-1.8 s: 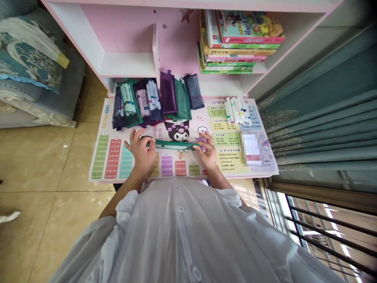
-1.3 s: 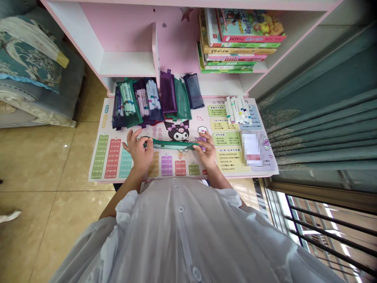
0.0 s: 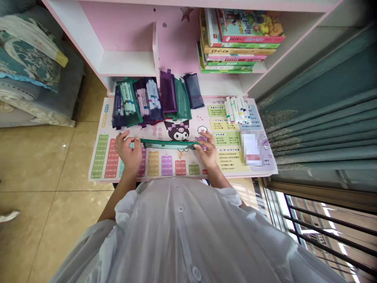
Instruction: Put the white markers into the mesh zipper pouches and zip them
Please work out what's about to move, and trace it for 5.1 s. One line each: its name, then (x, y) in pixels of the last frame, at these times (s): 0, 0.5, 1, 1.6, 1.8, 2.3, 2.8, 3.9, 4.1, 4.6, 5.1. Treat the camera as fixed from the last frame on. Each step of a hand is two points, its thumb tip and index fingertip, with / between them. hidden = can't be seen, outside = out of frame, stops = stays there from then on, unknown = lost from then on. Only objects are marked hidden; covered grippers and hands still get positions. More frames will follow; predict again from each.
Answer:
green mesh zipper pouch with markers: (168, 145) (168, 145) (176, 152) (163, 141) (149, 125) (138, 102) (140, 98) stops
navy mesh zipper pouch: (194, 91) (194, 91) (194, 91) (194, 91) (194, 91) (194, 91) (194, 91) (200, 92) (203, 96) (186, 135) (184, 143)
left hand: (137, 139)/(137, 142) (143, 143)/(140, 146) (165, 152)/(163, 148) (159, 148)/(156, 153) (149, 132)/(145, 140) (133, 100)/(135, 105) (134, 92)/(131, 95) (156, 125)/(153, 122) (158, 127)/(156, 125) (162, 137)/(160, 132) (157, 140)/(155, 134)
right hand: (195, 145)/(195, 144) (195, 145)/(194, 147) (194, 135)/(192, 135) (177, 127)/(174, 126) (154, 132)/(158, 133) (142, 105)/(147, 109) (152, 99)/(155, 101) (204, 106)/(201, 107) (217, 108)/(214, 108) (216, 142)/(215, 144) (212, 146)/(211, 147)

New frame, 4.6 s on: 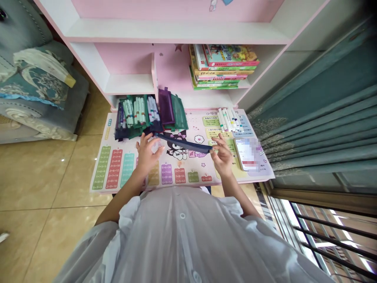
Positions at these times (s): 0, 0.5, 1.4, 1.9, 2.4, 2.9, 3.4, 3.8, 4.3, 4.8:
navy mesh zipper pouch: (184, 144) (183, 152) (183, 151) (183, 150) (186, 153) (187, 153) (186, 153) (186, 153) (183, 153) (183, 153)
left hand: (162, 147)/(160, 142) (157, 150)/(155, 144) (163, 156)/(161, 156) (162, 157)/(161, 158) (162, 158)/(162, 158) (161, 159)/(162, 160) (164, 159)/(162, 161) (165, 159)/(162, 161) (164, 159)/(161, 161) (163, 159)/(159, 161)
right hand: (212, 149)/(211, 151) (209, 153)/(208, 154) (175, 158)/(173, 153) (162, 158)/(161, 157) (163, 156)/(161, 158) (164, 155)/(163, 159) (168, 156)/(169, 159) (169, 155)/(170, 159) (173, 154)/(174, 157) (175, 153)/(176, 157)

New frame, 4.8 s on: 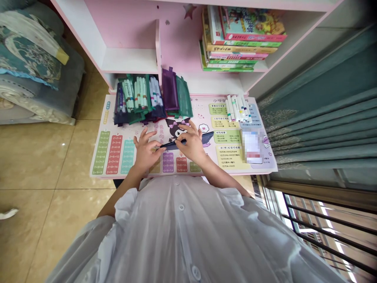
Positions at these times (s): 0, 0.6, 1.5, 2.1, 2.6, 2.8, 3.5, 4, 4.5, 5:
right hand: (177, 142)/(179, 145) (184, 139)/(185, 143) (192, 136)/(192, 140) (199, 133)/(199, 136) (203, 132)/(203, 135) (205, 130)/(205, 134) (208, 129)/(208, 133) stops

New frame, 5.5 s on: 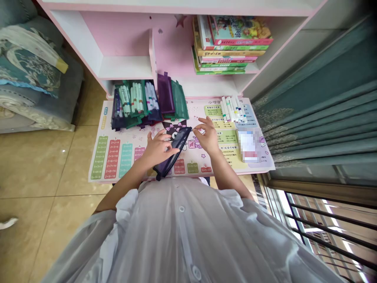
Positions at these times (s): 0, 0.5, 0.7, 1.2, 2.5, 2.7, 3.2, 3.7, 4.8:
white marker with pale tip: hidden hidden hidden hidden hidden hidden (205, 113) (175, 141) (175, 145)
left hand: (177, 150)/(171, 154) (168, 141)/(169, 147) (170, 139)/(169, 145) (167, 142)/(167, 148) (170, 140)/(169, 147) stops
right hand: (194, 130)/(194, 132) (187, 129)/(188, 132) (178, 139)/(183, 142) (186, 142)/(187, 146) (220, 114)/(225, 117) (219, 115)/(223, 119) (207, 128)/(209, 132) (183, 155)/(186, 160) (203, 123)/(203, 124)

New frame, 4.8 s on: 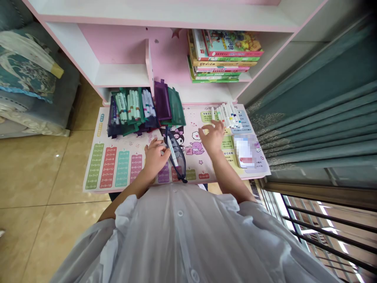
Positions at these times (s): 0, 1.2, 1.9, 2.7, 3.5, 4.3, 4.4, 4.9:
navy mesh zipper pouch: (177, 156) (176, 156) (176, 155) (176, 155) (176, 156) (174, 151) (175, 154) (168, 155)
white marker with green band: (213, 115) (176, 149) (176, 150) (175, 152) hidden hidden hidden hidden
white marker with green band: (219, 116) (219, 116) (219, 116) (218, 116) (177, 148) (174, 147) (174, 151) (170, 153)
right hand: (200, 130)/(200, 130) (181, 159)/(183, 162) (179, 151)/(181, 152) (219, 125)/(220, 128) (183, 157)/(185, 162) (173, 155)/(174, 158) (176, 150)/(176, 153) (189, 136)/(182, 131)

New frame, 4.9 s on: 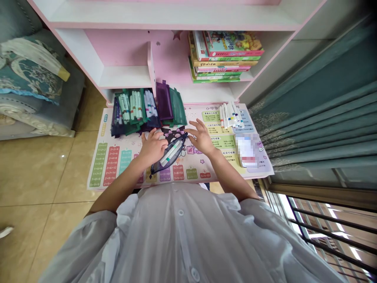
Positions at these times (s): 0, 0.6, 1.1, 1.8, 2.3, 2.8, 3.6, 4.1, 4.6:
navy mesh zipper pouch: (170, 154) (169, 145) (160, 144) (160, 143) (160, 143) (160, 143) (162, 144) (164, 145) (165, 145)
left hand: (163, 146)/(167, 150) (168, 139)/(169, 140) (182, 150)/(183, 149) (181, 146)/(181, 149) (179, 146)/(179, 150) (179, 146)/(179, 150) (175, 145)/(175, 150) (171, 144)/(171, 149) (169, 144)/(169, 148)
right hand: (190, 135)/(184, 131) (188, 147)/(187, 147) (186, 149)/(185, 148) (186, 150)/(185, 148) (185, 151)/(185, 149) (185, 151)/(185, 150) (187, 150)/(186, 150) (188, 150)/(187, 149) (190, 150)/(189, 149)

